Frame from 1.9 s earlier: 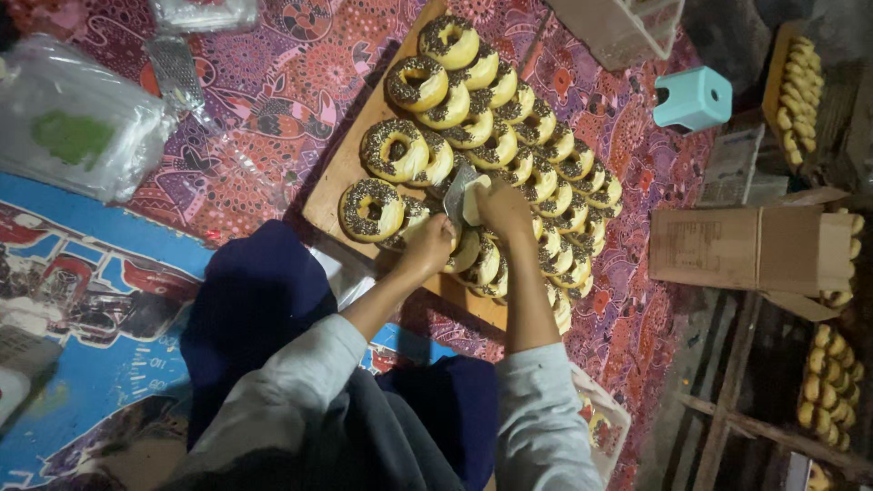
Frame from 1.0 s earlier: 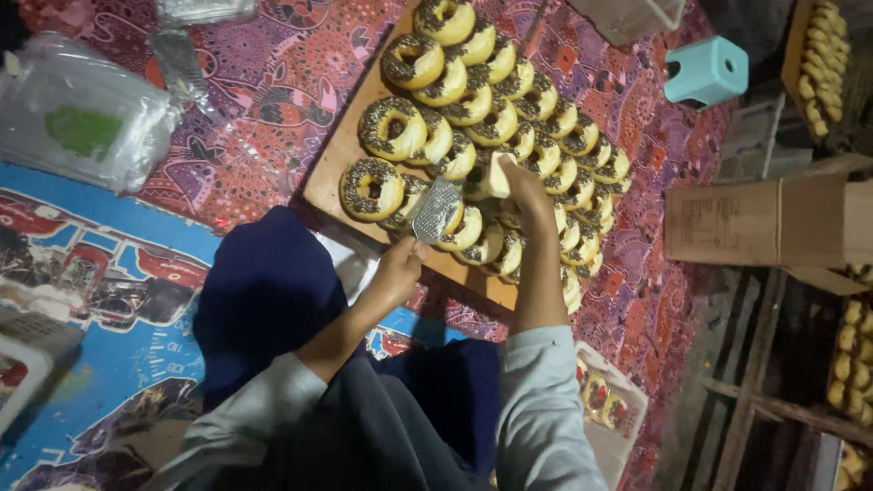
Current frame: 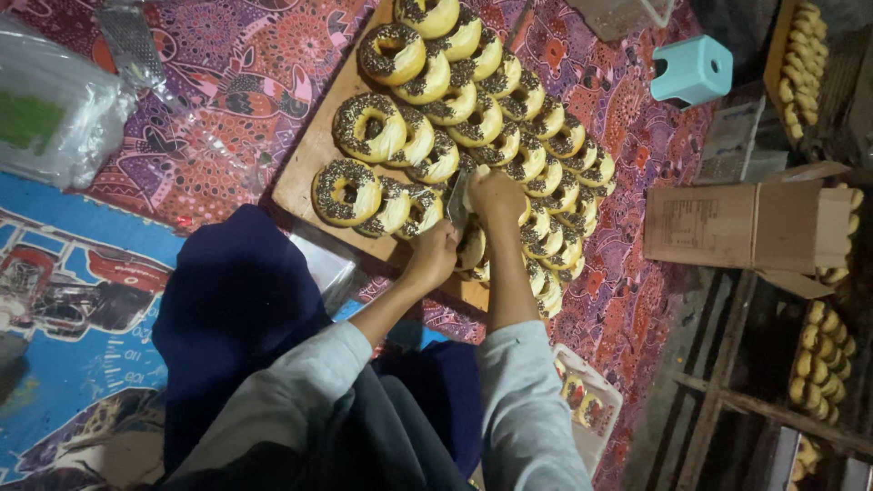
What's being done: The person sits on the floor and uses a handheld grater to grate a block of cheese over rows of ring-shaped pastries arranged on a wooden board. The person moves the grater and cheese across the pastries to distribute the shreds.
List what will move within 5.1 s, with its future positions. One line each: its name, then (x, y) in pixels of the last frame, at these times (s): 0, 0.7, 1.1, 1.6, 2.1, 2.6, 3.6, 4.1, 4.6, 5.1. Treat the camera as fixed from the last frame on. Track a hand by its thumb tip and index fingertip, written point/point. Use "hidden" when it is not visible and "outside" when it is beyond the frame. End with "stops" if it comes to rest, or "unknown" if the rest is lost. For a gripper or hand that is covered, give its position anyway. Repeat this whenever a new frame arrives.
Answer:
small metal hand grater: (460, 199) (475, 231) (491, 221) (485, 232) (466, 257) (328, 199) (338, 186) (489, 218) (488, 209) (481, 242)
pale yellow cheese block: (475, 187) (518, 214) (508, 212) (501, 203) (532, 220) (386, 233) (416, 229) (512, 221) (503, 203) (524, 222)
left hand: (450, 238)/(452, 239) (457, 267)/(455, 270) (479, 253)/(480, 255) (471, 265)/(476, 260) (450, 298)/(449, 305) (371, 262)/(355, 256) (323, 256)/(336, 244) (475, 252)/(478, 257) (476, 249)/(476, 251) (461, 281)/(464, 281)
right hand: (477, 171)/(491, 182) (521, 196)/(531, 209) (510, 200)/(525, 199) (505, 190)/(517, 196) (543, 205)/(524, 219) (399, 222)/(392, 224) (431, 218)/(414, 213) (512, 210)/(521, 222) (504, 192)/(517, 200) (535, 201)/(530, 222)

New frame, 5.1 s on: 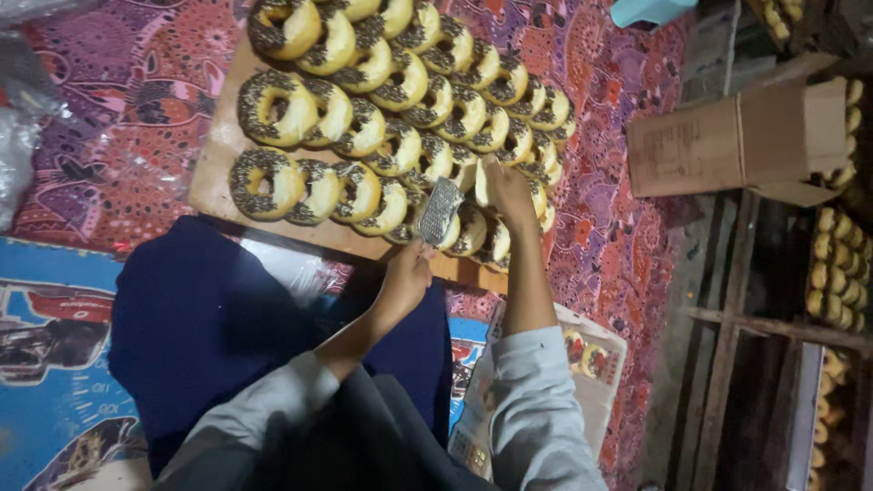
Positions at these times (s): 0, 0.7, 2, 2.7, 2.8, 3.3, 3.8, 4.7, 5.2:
small metal hand grater: (439, 211) (468, 190) (446, 192) (466, 220) (466, 221) (480, 233) (510, 207) (490, 208) (491, 226)
pale yellow cheese block: (482, 183) (480, 177) (470, 226) (480, 262) (480, 260) (490, 272) (547, 231) (507, 178) (525, 187)
small cheese fragment: hidden hidden hidden (497, 254) (503, 267) (504, 289) stops
left hand: (426, 254)/(430, 254) (460, 231)/(462, 230) (458, 245)/(451, 241) (463, 273)/(460, 270) (462, 275)/(459, 272) (475, 284)/(473, 279) (496, 244)/(501, 246) (484, 248)/(486, 249) (480, 263)/(485, 268)
right hand: (488, 159)/(489, 182) (481, 163)/(493, 178) (481, 213)/(471, 221) (522, 248)/(508, 238) (537, 264)/(523, 255) (521, 296)/(525, 304) (547, 225)/(541, 230) (504, 172)/(516, 180) (538, 171)/(536, 184)

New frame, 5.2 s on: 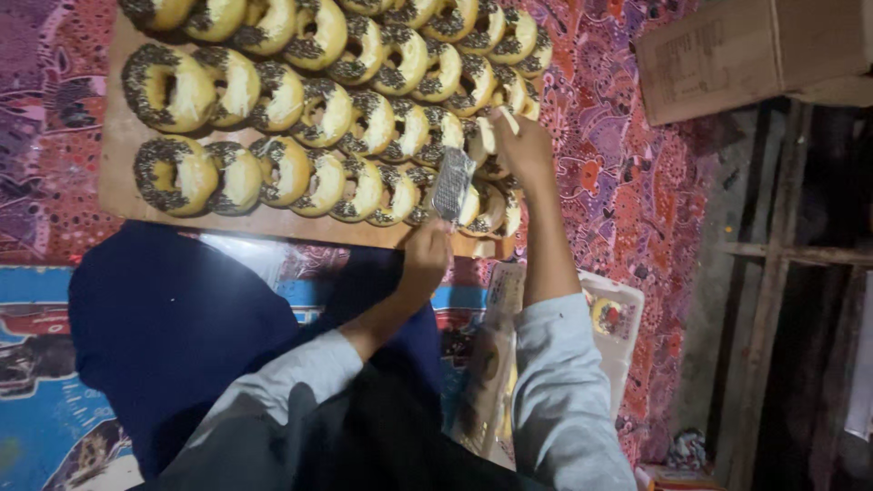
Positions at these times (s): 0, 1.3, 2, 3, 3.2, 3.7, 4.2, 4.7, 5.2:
small metal hand grater: (450, 185) (458, 196) (474, 162) (506, 163) (503, 166) (516, 218) (538, 172) (535, 173) (517, 224)
pale yellow cheese block: (486, 135) (488, 126) (490, 138) (528, 146) (521, 141) (533, 154) (557, 160) (550, 149) (554, 156)
left hand: (442, 229)/(450, 233) (440, 241)/(447, 249) (468, 205)/(471, 212) (498, 203)/(505, 210) (497, 207)/(502, 213) (496, 256)/(500, 270) (530, 204)/(533, 215) (528, 216)/(528, 218) (497, 260)/(495, 274)
right hand: (494, 114)/(500, 129) (495, 106)/(500, 119) (488, 126)/(501, 141) (524, 139)/(536, 155) (519, 130)/(531, 146) (547, 135)/(544, 154) (554, 150)/(561, 158) (550, 140)/(555, 153) (565, 142)/(549, 156)

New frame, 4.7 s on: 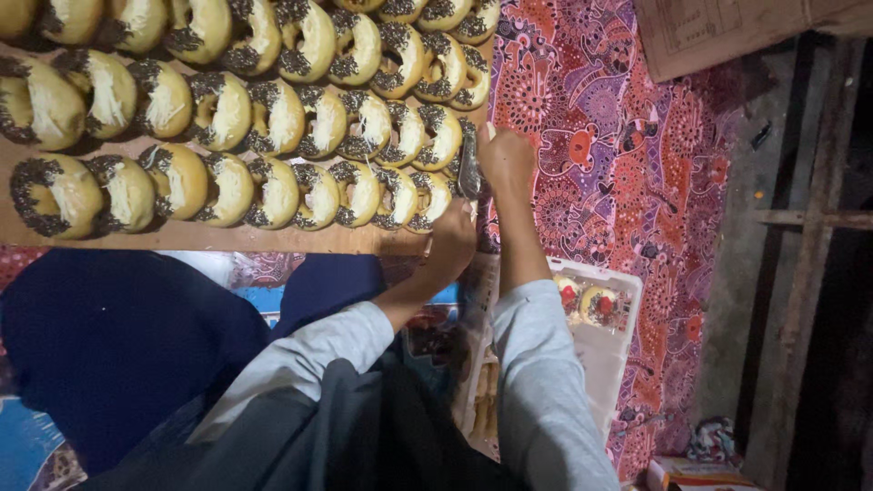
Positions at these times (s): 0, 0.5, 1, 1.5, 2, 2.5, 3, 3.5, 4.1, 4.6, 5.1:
small metal hand grater: (469, 164) (450, 223) (89, 68) outside (11, 71) (71, 22) (67, 92) (131, 25) (135, 111) (174, 33) (166, 70)
pale yellow cheese block: (488, 134) (501, 139) (146, 38) outside outside outside outside outside outside (194, 7) outside
left hand: (465, 212)/(467, 213) (428, 264)/(431, 278) (115, 140)/(153, 144) (24, 73)/(47, 78) (35, 140)/(58, 144) (99, 77)/(118, 95) (79, 151)/(97, 146) (153, 82)/(170, 91) (136, 171)/(156, 170) (192, 86)/(208, 98) (177, 131)/(189, 135)
right hand: (484, 124)/(497, 138) (511, 123)/(498, 140) (125, 1)/(184, 49) outside outside outside outside outside outside outside/(230, 19) outside

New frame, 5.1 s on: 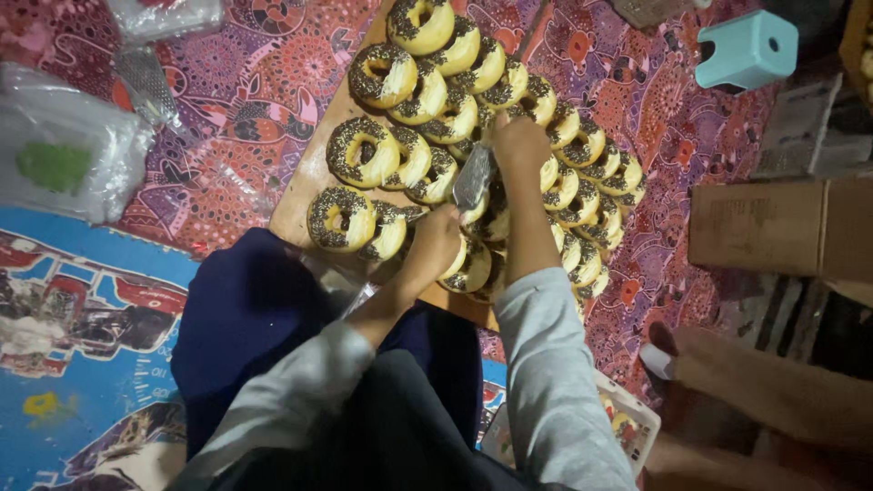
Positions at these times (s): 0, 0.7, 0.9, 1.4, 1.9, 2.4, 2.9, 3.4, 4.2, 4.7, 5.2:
small metal hand grater: (472, 177) (503, 170) (500, 179) (525, 206) (530, 193) (539, 226) (558, 199) (558, 246) (582, 214) (581, 253) (596, 233)
pale yellow cheese block: (498, 124) (521, 144) (516, 140) (560, 170) (546, 165) (578, 183) (575, 182) (581, 186) (599, 202) (604, 201) (616, 219)
left hand: (455, 217)/(458, 221) (492, 204)/(494, 212) (485, 216)/(489, 219) (503, 243)/(509, 251) (515, 228)/(520, 233) (516, 261)/(520, 265) (542, 234)/(544, 238) (533, 275)/(534, 281) (566, 247)/(571, 250) (555, 283)/(553, 290) (575, 264)/(578, 266)
right hand: (503, 112)/(513, 136) (524, 134)/(533, 158) (520, 130)/(530, 155) (571, 153)/(566, 181) (550, 157)/(556, 181) (592, 164)/(585, 189) (583, 170)/(583, 190) (596, 175)/(594, 195) (606, 192)/(609, 210) (615, 190)/(611, 203) (627, 208)/(615, 234)

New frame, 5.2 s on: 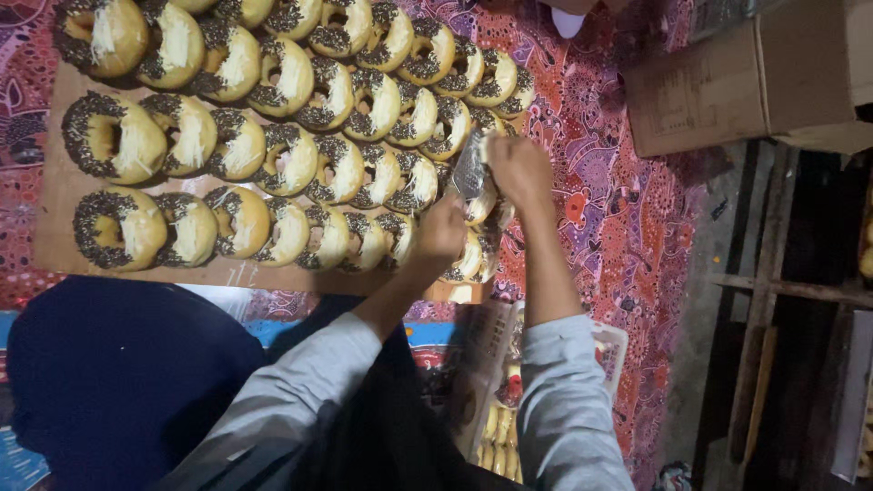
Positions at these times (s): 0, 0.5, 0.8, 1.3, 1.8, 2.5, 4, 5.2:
small metal hand grater: (469, 166) (456, 150) (453, 177) (426, 133) (420, 142) (460, 178) (495, 190) (470, 224)
pale yellow cheese block: (490, 145) (470, 127) (470, 123) (441, 118) (434, 108) (516, 144) (525, 145) (553, 180)
left hand: (455, 208)/(461, 208) (448, 192)/(451, 198) (439, 221)/(443, 222) (417, 181)/(421, 182) (413, 184)/(416, 187) (438, 222)/(445, 227) (477, 231)/(479, 244) (451, 276)/(450, 266)
right hand: (495, 130)/(497, 161) (469, 116)/(482, 142) (469, 111)/(484, 132) (443, 106)/(455, 130) (431, 94)/(452, 117) (529, 127)/(524, 153) (533, 129)/(529, 158) (564, 170)/(547, 181)

